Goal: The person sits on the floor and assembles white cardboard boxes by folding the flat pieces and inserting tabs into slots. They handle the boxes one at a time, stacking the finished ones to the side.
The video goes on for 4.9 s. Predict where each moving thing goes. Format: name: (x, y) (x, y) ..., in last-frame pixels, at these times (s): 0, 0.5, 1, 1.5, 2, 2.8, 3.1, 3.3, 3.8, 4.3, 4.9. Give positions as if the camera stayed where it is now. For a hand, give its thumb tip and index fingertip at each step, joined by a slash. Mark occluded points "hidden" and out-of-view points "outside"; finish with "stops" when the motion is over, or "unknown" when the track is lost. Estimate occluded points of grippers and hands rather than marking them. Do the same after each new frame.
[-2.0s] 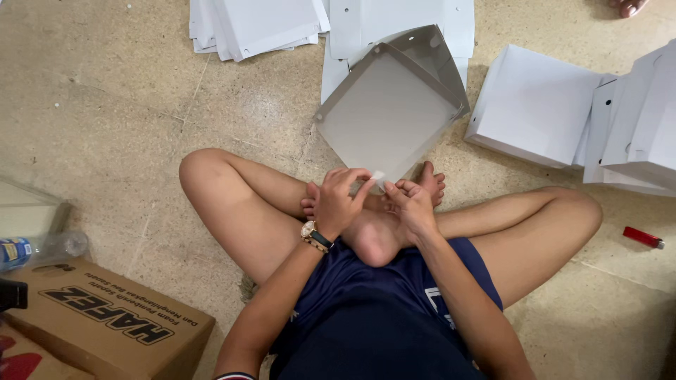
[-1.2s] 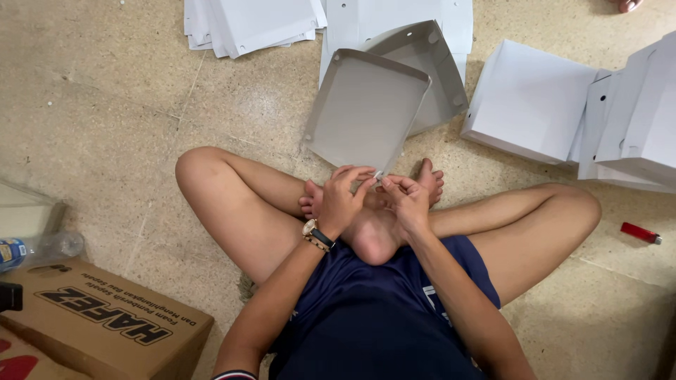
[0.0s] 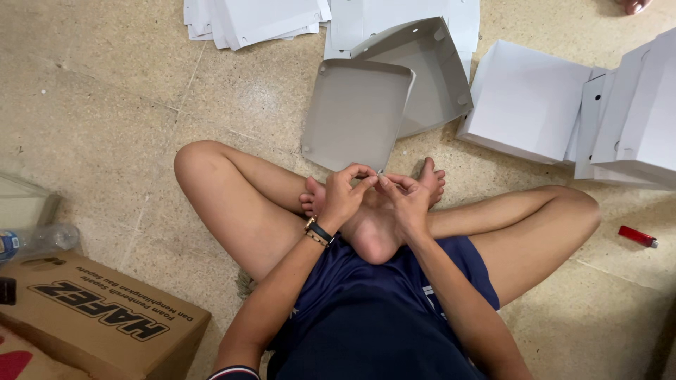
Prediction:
white cardboard box lid: (357, 115) (349, 118) (341, 124) (338, 124) (380, 130) (365, 145) (363, 146) (387, 142) (489, 101) (417, 111) (378, 109)
white cardboard box base with grey interior: (428, 72) (428, 72) (428, 72) (428, 72) (428, 72) (428, 72) (428, 72) (428, 72) (428, 72) (341, 114) (359, 165)
left hand: (376, 178)/(376, 175) (374, 180)/(374, 179) (372, 175)/(374, 174) (376, 180)/(372, 175) (382, 202)/(378, 204) (311, 70)/(322, 61) (314, 54)/(327, 48) (342, 45)/(357, 40) (390, 101)/(342, 72) (324, 134)/(308, 114) (332, 127)/(320, 115)
right hand: (383, 178)/(384, 174) (380, 179)/(380, 176) (377, 183)/(377, 177) (380, 189)/(374, 177) (388, 171)/(404, 158) (394, 181)/(397, 166) (414, 181)/(385, 164) (422, 179)/(381, 169) (464, 161)/(457, 147) (450, 150)/(456, 136) (414, 127)/(438, 117)

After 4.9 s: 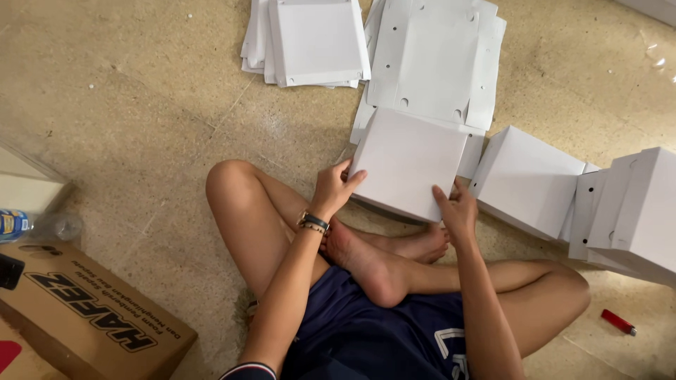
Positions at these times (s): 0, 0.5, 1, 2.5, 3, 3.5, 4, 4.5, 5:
left hand: (366, 172)/(354, 159) (358, 181)/(345, 162) (359, 206)/(360, 158) (370, 213)/(356, 164) (367, 208)/(352, 168) (369, 205)/(348, 182) (354, 192)/(346, 185) (354, 192)/(344, 184) (364, 149)/(348, 139)
right hand: (437, 186)/(457, 180) (426, 191)/(444, 188) (423, 196)/(443, 190) (426, 198)/(449, 190) (421, 206)/(450, 191) (420, 210)/(451, 196) (415, 210)/(447, 197) (407, 212)/(443, 194) (438, 178)/(455, 179)

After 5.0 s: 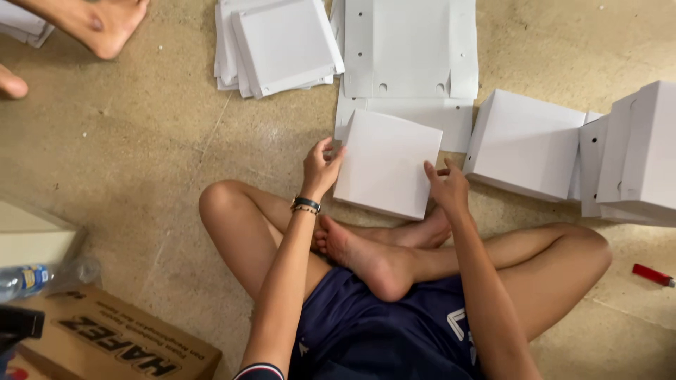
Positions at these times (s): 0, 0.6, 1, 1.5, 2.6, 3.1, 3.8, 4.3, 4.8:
white cardboard box lid: (388, 164) (390, 170) (388, 173) (383, 177) (383, 182) (399, 166) (457, 167) (540, 147) (550, 133)
white cardboard box base with grey interior: (376, 213) (391, 119) (391, 123) (393, 127) (393, 133) hidden hidden (506, 190) (526, 182)
left hand: (346, 148)/(330, 140) (365, 120)/(355, 120) (360, 124)/(352, 116) (359, 125)/(351, 126) (360, 138)/(352, 138) (354, 110)/(350, 110) (424, 133)/(398, 118) (371, 163)/(336, 145) (381, 166)/(368, 134)
right hand: (427, 162)/(447, 160) (437, 138)/(439, 140) (431, 138)/(436, 142) (430, 140)/(430, 143) (432, 144)/(438, 127) (442, 177)/(460, 145) (478, 204)/(479, 199) (551, 169)/(523, 183) (500, 184)/(495, 202)

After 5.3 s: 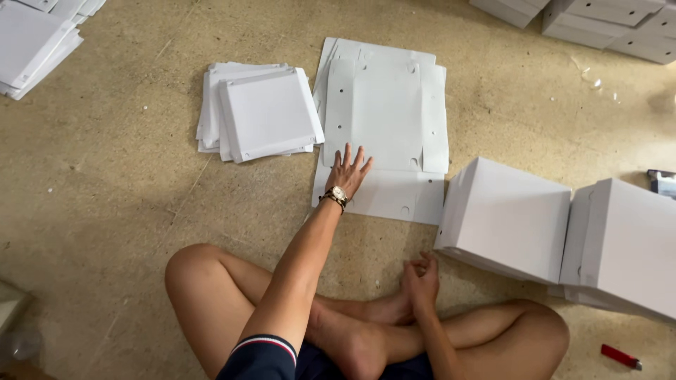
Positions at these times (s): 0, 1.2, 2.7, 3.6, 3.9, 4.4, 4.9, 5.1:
flat die-cut cardboard box blank: (387, 114) (387, 114) (387, 114) (377, 107) (344, 210) (342, 245) (347, 237) (350, 234)
left hand: (343, 177)/(372, 157) (350, 169)/(385, 151) (360, 158)/(380, 150) (304, 128)/(307, 132) (255, 216)/(236, 196) (278, 246)/(264, 234) (284, 241)/(280, 228) (283, 238)/(275, 223)
right hand: (409, 263)/(421, 253) (402, 256)/(412, 248) (403, 256)/(412, 248) (405, 261)/(413, 253) (427, 258)/(405, 263) (410, 270)/(406, 260) (420, 267)/(413, 251) (427, 267)/(417, 254)

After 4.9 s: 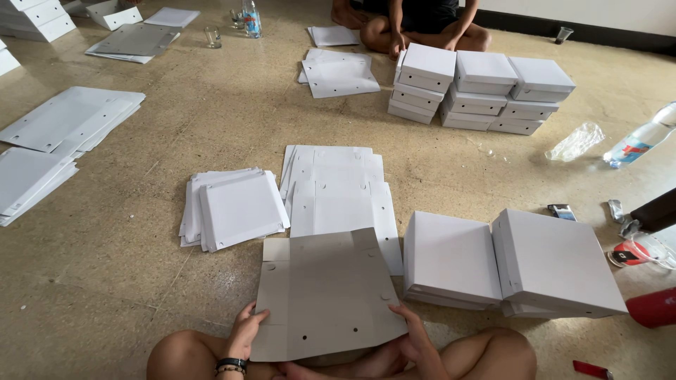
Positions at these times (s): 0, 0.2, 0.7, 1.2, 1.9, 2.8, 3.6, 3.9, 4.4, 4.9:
flat die-cut cardboard box blank: (325, 296) (327, 292) (328, 282) (328, 284) (327, 281) (328, 274) (332, 267) stops
left hand: (268, 310)/(263, 301) (267, 307)/(258, 296) (275, 308)/(261, 292) (281, 310)/(268, 292) (284, 299)/(265, 294) (281, 305)/(267, 286) (296, 296)/(281, 289) (284, 299)/(278, 295) (271, 297)/(271, 296) (281, 301)/(282, 299)
right hand: (390, 305)/(383, 295) (396, 304)/(387, 296) (387, 314)/(389, 295) (376, 309)/(385, 291) (373, 320)/(388, 297) (382, 319)/(391, 291) (377, 301)/(394, 281) (373, 309)/(377, 312) (358, 340)/(365, 339) (301, 343)/(298, 326)

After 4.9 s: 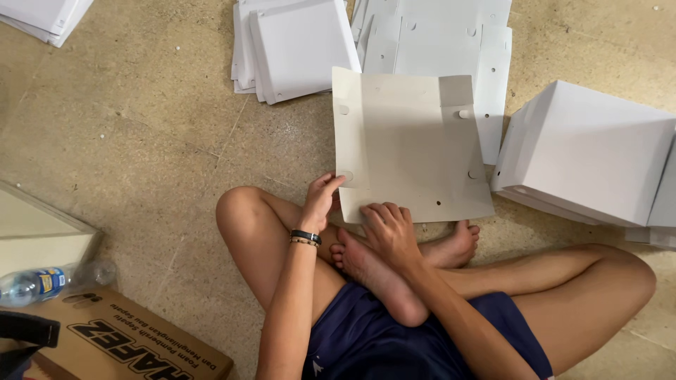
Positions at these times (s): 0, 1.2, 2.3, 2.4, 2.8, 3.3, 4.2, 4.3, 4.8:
flat die-cut cardboard box blank: (408, 148) (356, 160) (372, 139) (373, 140) (375, 139) (381, 135) (387, 139) (386, 139) (393, 148)
left hand: (344, 174)/(345, 172) (389, 248)/(390, 230) (405, 176)/(411, 172) (408, 182)/(415, 179) (419, 190)/(425, 184) (423, 190)/(428, 184) (443, 202)/(446, 188) (440, 213)/(443, 190) (434, 190)/(448, 187)
right hand: (364, 224)/(362, 208) (398, 187)/(389, 187) (426, 198)/(426, 195) (425, 198)/(425, 196) (429, 194)/(429, 197) (428, 192)/(430, 191) (445, 194)/(441, 200) (446, 195)/(442, 196) (449, 196)/(445, 192)

